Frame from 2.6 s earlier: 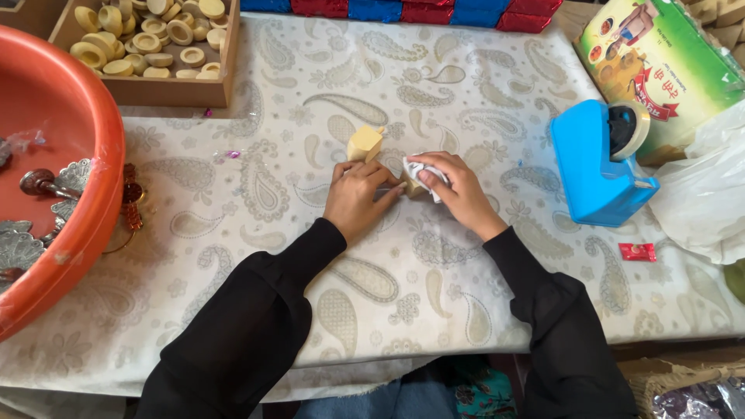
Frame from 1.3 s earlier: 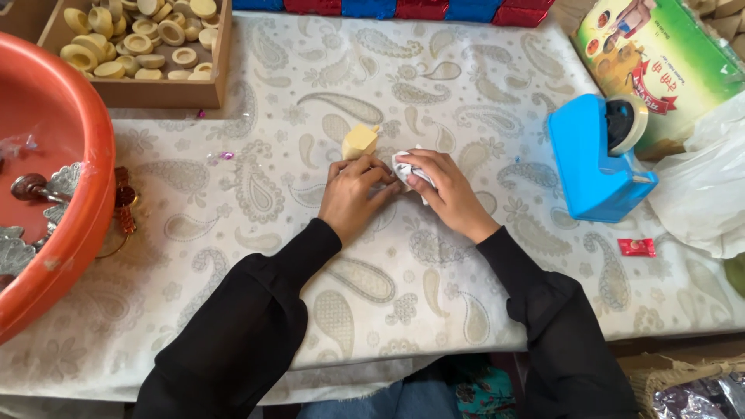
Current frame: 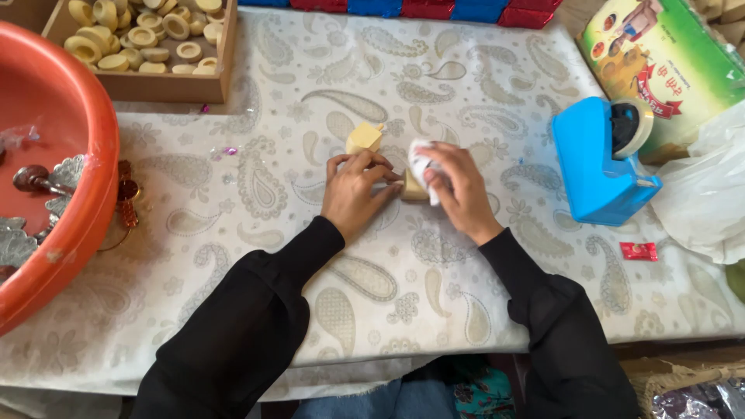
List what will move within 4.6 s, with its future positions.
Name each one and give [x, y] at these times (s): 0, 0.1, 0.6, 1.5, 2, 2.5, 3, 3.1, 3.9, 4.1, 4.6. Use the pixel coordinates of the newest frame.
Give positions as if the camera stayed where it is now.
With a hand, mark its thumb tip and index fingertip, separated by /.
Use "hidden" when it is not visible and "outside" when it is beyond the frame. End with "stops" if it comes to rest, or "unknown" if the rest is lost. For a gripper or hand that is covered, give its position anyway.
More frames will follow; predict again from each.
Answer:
wooden spinning top: [414, 186] [410, 192] [416, 185] [406, 183] [411, 190] [416, 196] [422, 193] [418, 189] [421, 191] [422, 193] [424, 201]
small white cloth: [423, 166] [410, 179] [426, 165] [416, 171] [407, 176] [418, 174] [442, 165] [444, 163] [431, 175] [415, 182] [422, 186]
left hand: [396, 186]/[390, 181] [397, 190]/[390, 184] [402, 197]/[393, 191] [396, 189]/[388, 187] [395, 190]/[388, 185] [399, 193]/[390, 187] [404, 199]/[397, 190] [403, 192]/[395, 184] [404, 196]/[394, 189] [401, 195]/[394, 190] [412, 211]/[402, 204]
right hand: [431, 167]/[425, 149] [416, 178]/[408, 159] [431, 161]/[423, 147] [413, 174]/[404, 159] [407, 182]/[398, 166] [429, 172]/[419, 158] [427, 163]/[423, 156] [435, 157]/[429, 151] [439, 174]/[434, 173] [404, 191]/[402, 175] [405, 180]/[431, 187]

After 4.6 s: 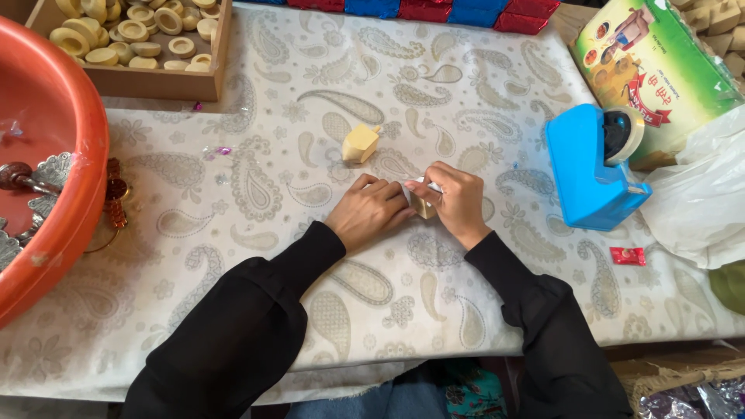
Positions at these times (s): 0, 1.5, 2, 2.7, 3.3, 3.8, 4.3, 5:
wooden spinning top: [423, 204] [420, 200] [422, 211] [412, 203] [415, 207] [417, 192] [422, 196] [416, 190]
small white cloth: [420, 189] [424, 179] [419, 188] [415, 189] [415, 192] [432, 169] stops
left hand: [410, 213]/[400, 206] [403, 205]/[398, 196] [407, 209]/[400, 200] [402, 203]/[394, 196] [404, 206]/[395, 196] [400, 196]/[392, 190] [406, 203]/[394, 198] [399, 195]/[392, 188]
right hand: [404, 183]/[429, 189] [414, 178]/[409, 169] [421, 177]/[411, 168] [414, 181]/[402, 172] [414, 184]/[405, 172] [438, 166]/[430, 150] [429, 165]/[421, 153] [429, 166]/[420, 157]

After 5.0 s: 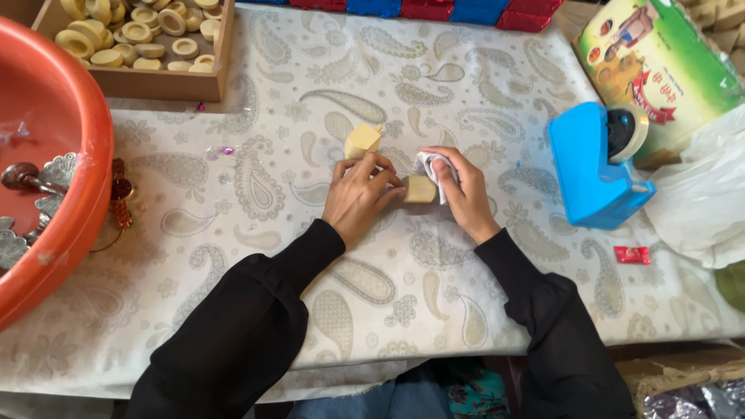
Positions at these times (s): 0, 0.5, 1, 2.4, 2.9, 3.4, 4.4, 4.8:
wooden spinning top: [419, 189] [415, 195] [416, 202] [414, 195] [410, 192] [411, 205] [412, 196] [411, 193]
small white cloth: [435, 168] [429, 179] [432, 183] [425, 181] [420, 182] [434, 187] [437, 187] [421, 186]
right hand: [431, 165]/[423, 156] [409, 184]/[425, 182] [419, 179]/[410, 174] [409, 188]/[410, 166] [396, 210]/[407, 161] [410, 187]/[419, 180] [406, 194]/[430, 188] [395, 211]/[405, 164]

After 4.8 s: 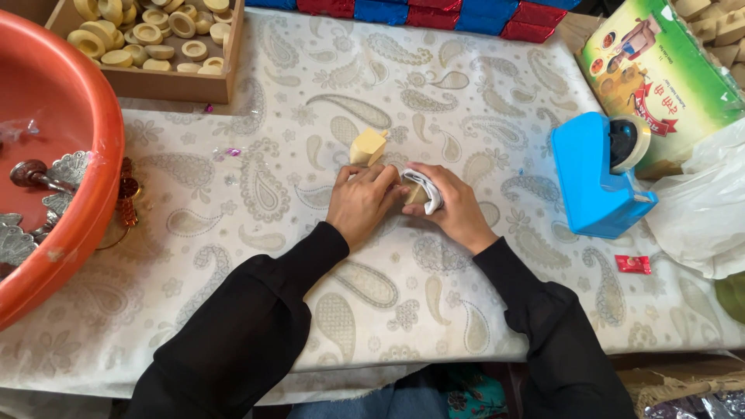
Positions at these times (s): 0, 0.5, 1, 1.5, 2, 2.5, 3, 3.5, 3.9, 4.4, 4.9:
wooden spinning top: [416, 194] [407, 203] [409, 196] [410, 199] [413, 194] [412, 183] [416, 196] [412, 201] [417, 196] [355, 134] [370, 133]
small white cloth: [426, 187] [420, 191] [417, 187] [423, 185] [434, 187] [430, 187] [440, 192] [435, 195] [446, 187] [460, 195] [437, 182]
left hand: [405, 189]/[392, 186] [397, 183]/[386, 184] [403, 190]/[391, 188] [400, 188]/[400, 174] [401, 190]/[396, 183] [416, 206]/[404, 169] [417, 222]/[410, 182] [411, 217]/[409, 180] [414, 215]/[405, 186] [364, 154]/[346, 130] [381, 170]/[360, 127]
right hand: [400, 213]/[410, 166] [407, 201]/[408, 175] [397, 214]/[408, 167] [411, 200]/[410, 161] [414, 192]/[422, 171] [408, 201]/[414, 157] [408, 207]/[432, 190] [425, 187]/[423, 172] [424, 173]/[445, 185] [476, 160]/[461, 187] [436, 176]/[434, 174]

